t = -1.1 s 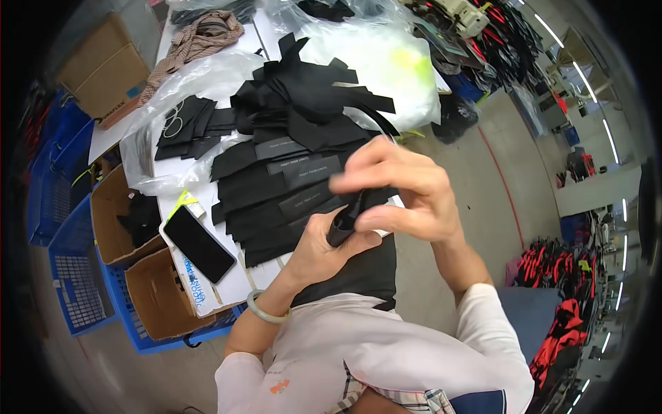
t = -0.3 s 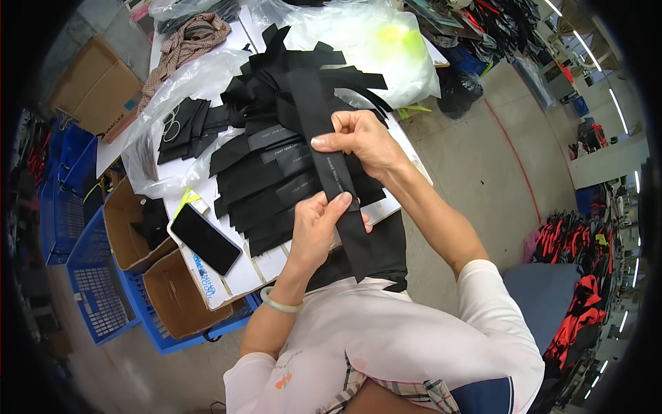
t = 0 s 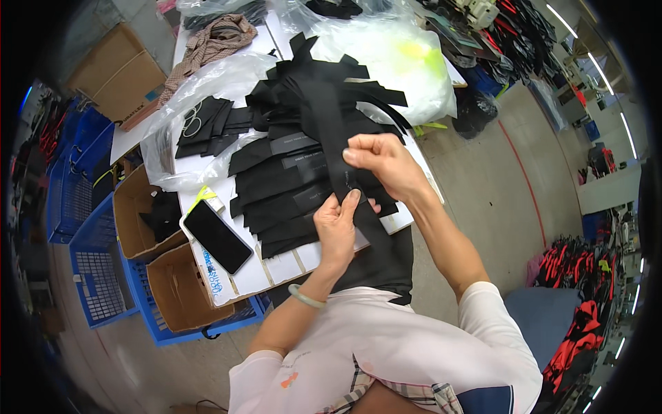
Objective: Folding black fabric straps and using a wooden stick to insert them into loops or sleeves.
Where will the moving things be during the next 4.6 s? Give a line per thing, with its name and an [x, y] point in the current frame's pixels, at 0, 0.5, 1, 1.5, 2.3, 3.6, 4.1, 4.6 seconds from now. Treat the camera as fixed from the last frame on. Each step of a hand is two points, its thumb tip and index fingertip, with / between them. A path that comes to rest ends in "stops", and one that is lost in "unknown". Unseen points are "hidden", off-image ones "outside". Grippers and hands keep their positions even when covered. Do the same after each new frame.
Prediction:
long black fabric strap with label sleeve: [343, 180] [327, 201] [328, 209] [328, 209] [328, 209] hidden hidden hidden
short black fabric sleeve: hidden hidden [232, 133] [214, 132] [299, 164] [350, 181] [326, 141] [329, 135]
left hand: [360, 192]/[364, 193] [350, 186]/[354, 183] [350, 214]/[358, 214] [222, 196]/[214, 189] [294, 165]/[302, 161] [342, 191]/[348, 178] [317, 162]/[319, 161] [318, 150]/[327, 148]
right hand: [346, 159]/[348, 162] [298, 145]/[287, 140] [234, 148]/[231, 137] [209, 140]/[211, 133] [339, 185]/[335, 159] [356, 185]/[354, 181] [341, 164]/[342, 159] [353, 157]/[365, 143]

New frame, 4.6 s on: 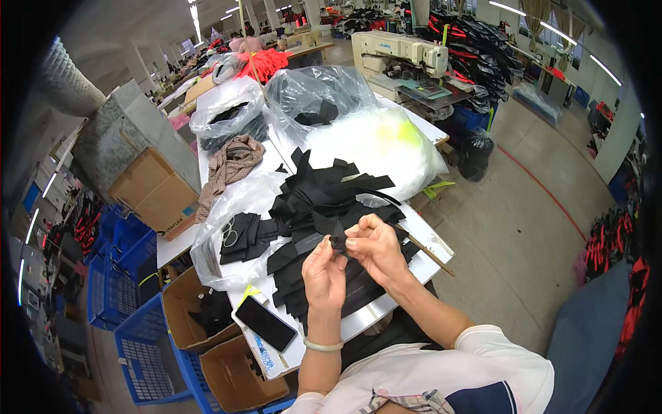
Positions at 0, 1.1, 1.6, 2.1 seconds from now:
short black fabric sleeve: [332, 231] [363, 243] [343, 276] [319, 281]
left hand: [326, 243]/[333, 240] [353, 242]/[354, 255] [336, 274]/[339, 281] [322, 285]/[321, 290]
right hand: [353, 242]/[359, 230] [373, 250]/[371, 236] [359, 280]/[345, 264] [337, 290]/[325, 271]

